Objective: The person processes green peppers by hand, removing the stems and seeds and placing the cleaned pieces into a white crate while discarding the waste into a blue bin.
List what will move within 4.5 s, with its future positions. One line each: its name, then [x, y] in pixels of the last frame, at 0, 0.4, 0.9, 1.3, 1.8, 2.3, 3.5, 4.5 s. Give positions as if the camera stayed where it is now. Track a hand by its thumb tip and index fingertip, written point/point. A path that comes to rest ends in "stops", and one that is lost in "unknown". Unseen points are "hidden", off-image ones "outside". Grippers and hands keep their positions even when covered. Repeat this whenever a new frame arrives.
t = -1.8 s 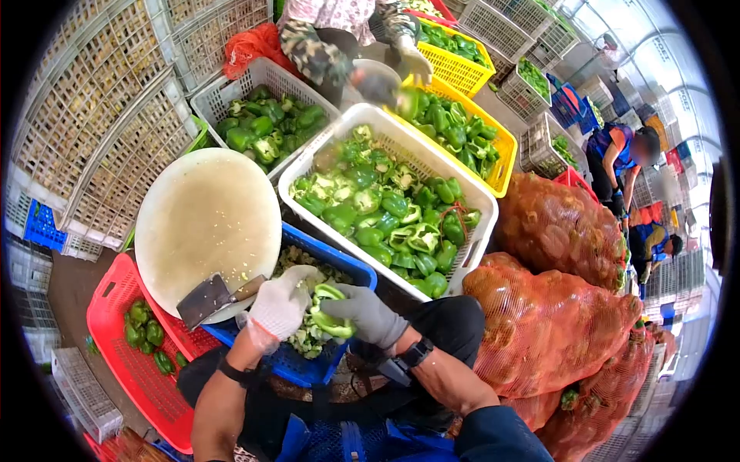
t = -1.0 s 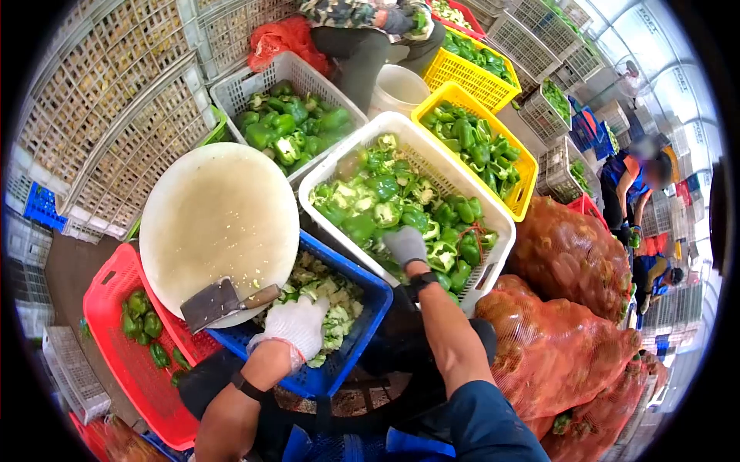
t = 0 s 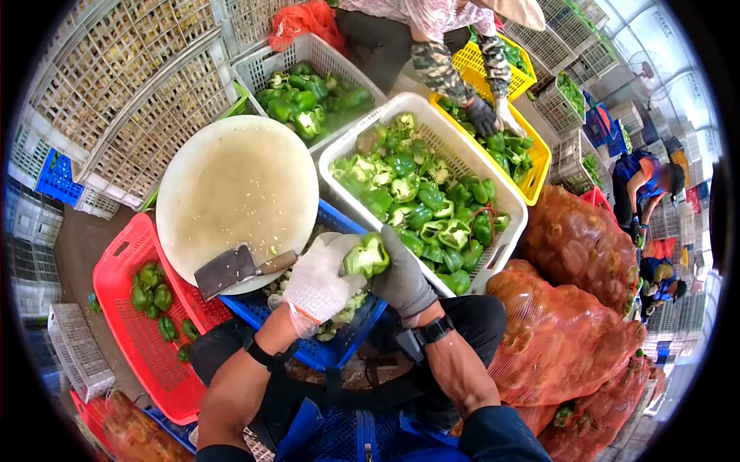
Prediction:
green pepper piece with pale core: [367, 256] [360, 262] [350, 268] [351, 276] [379, 255] hidden hidden hidden
light green pepper half: hidden hidden hidden hidden hidden hidden [363, 247] [467, 175]
left hand: [360, 279]/[360, 238] [359, 281]/[352, 249] [349, 282]/[345, 258] [352, 285]/[342, 273] [356, 295]/[346, 283] [351, 307]/[350, 283] [356, 264]/[344, 231] [346, 283]/[344, 261]
right hand: [387, 228]/[355, 237] [370, 236]/[347, 240] [360, 232]/[337, 238] [347, 248]/[336, 245] [368, 244]/[368, 251] [422, 210]/[427, 206] [368, 247]/[357, 231] [475, 175]/[457, 170]

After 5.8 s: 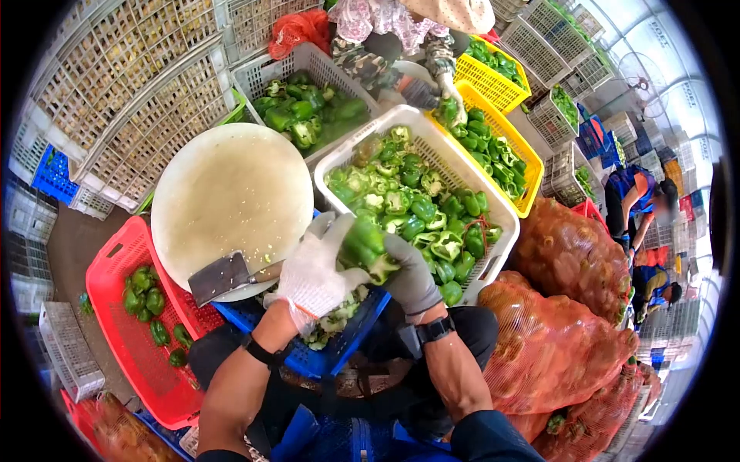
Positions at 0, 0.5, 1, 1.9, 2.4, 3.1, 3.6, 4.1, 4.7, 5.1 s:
long green pepper half: [375, 261] [361, 264] [345, 283] [466, 171] hidden hidden hidden hidden hidden hidden
glossy lobed green pepper: [362, 238] [304, 228] [248, 217] stops
left hand: [360, 274]/[351, 227] [308, 255]/[293, 217] [351, 304]/[343, 289] [334, 303]/[334, 280] [340, 305]/[336, 287] [347, 288]/[339, 270] [354, 312]/[344, 295] [343, 308]/[342, 284] [340, 298]/[338, 277] [350, 279]/[369, 244]
right hand: [380, 246]/[364, 234] [384, 251]/[362, 245] [338, 280]/[329, 257] [462, 172]/[453, 167] [391, 208]/[401, 198] [356, 255]/[348, 259] [344, 273]/[335, 264] [395, 221]/[397, 209] [405, 217]/[411, 215] [394, 250]/[399, 251]

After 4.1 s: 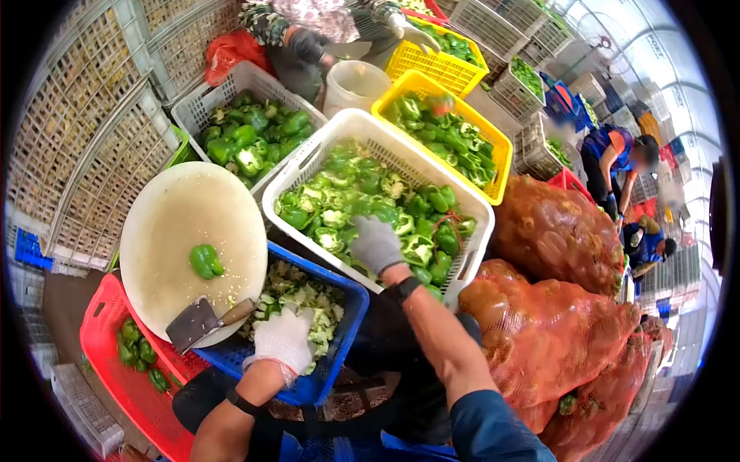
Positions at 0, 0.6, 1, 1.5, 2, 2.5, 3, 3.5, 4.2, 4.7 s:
split green pepper pieces: hidden hidden [346, 290] [318, 301] [339, 330] [395, 248] hidden hidden hidden hidden
left hand: [310, 342]/[304, 317] [304, 333]/[299, 312] [306, 317]/[317, 278] [314, 327]/[298, 304] [335, 361]/[328, 333] [310, 335]/[305, 306] [310, 339]/[307, 316] [303, 335]/[298, 316] [293, 325]/[280, 301] [293, 327]/[289, 293]
right hand: [352, 239]/[354, 225] [365, 230]/[373, 226] [350, 276]/[357, 273] [318, 291]/[312, 268] [326, 302]/[308, 295] [423, 221]/[401, 218] [359, 238]/[370, 224] [375, 243]/[382, 241] [368, 227]/[369, 225] [326, 238]/[340, 230]

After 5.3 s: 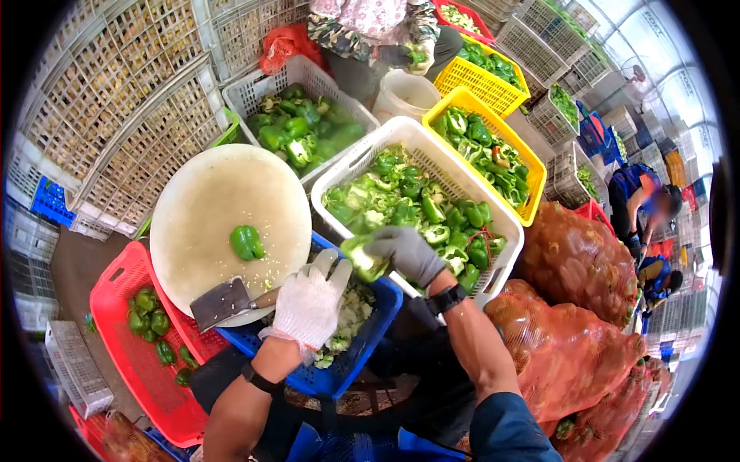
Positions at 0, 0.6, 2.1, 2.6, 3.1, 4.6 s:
green pepper half: [363, 259] [343, 318] hidden hidden hidden hidden
left hand: [337, 298]/[344, 271] [345, 324]/[340, 310] [353, 330]/[346, 305] [359, 324]/[351, 302] [363, 304]/[350, 269] [345, 329]/[343, 306]
right hand: [368, 245]/[368, 246] [342, 295]/[330, 281] [448, 256]/[456, 247] [448, 260]/[459, 258] [358, 271]/[371, 263] [473, 196]/[462, 191]

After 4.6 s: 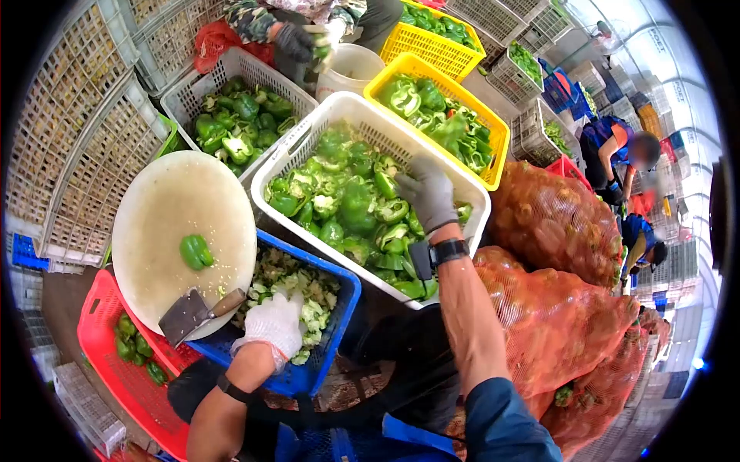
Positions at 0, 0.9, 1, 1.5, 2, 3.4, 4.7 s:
large split green pepper: hidden [343, 258] [328, 276] [318, 310] [311, 290] hidden hidden
green pepper piece with pale core: hidden hidden hidden hidden hidden [303, 283] [292, 296]
left hand: [300, 328]/[295, 304] [311, 305]/[314, 276] [313, 311]/[321, 286] [318, 339]/[312, 320] [318, 325]/[311, 317] [304, 306]/[281, 276] [298, 306]/[285, 281]
right hand: [420, 167]/[408, 163] [353, 239]/[355, 235] [333, 257]/[337, 253] [307, 286]/[316, 288] [311, 279]/[301, 285] [310, 253]/[309, 262] [301, 292]/[299, 279]

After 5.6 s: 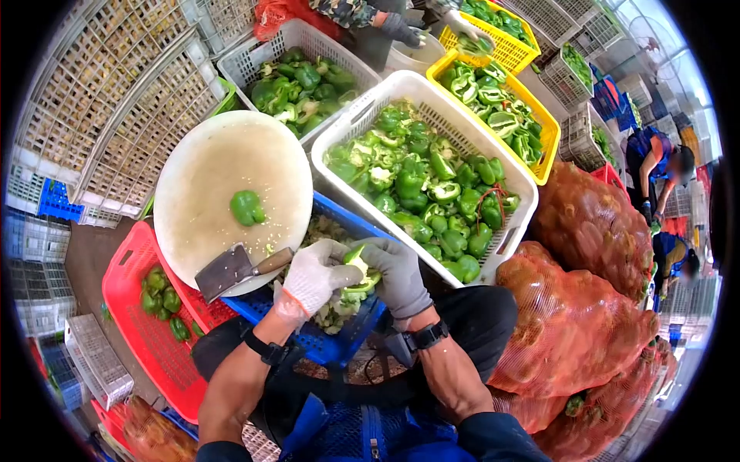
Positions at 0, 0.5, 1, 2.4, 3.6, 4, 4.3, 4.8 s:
green pepper piece with pale core: [360, 268] [365, 259] [364, 256] [355, 252] [374, 252] hidden hidden hidden
left hand: [359, 272]/[349, 260] [364, 275]/[352, 249] [337, 265]/[339, 245] [360, 271]/[337, 243] [331, 278]/[327, 261] [341, 281]/[336, 265] [342, 282]/[335, 270] [336, 282]/[330, 271]
right hand: [365, 248]/[352, 248] [378, 246]/[370, 239] [376, 260]/[371, 242] [366, 265]/[358, 243] [380, 255]/[376, 245] [432, 207]/[432, 200] [435, 191]/[432, 179] [408, 212]/[418, 212]

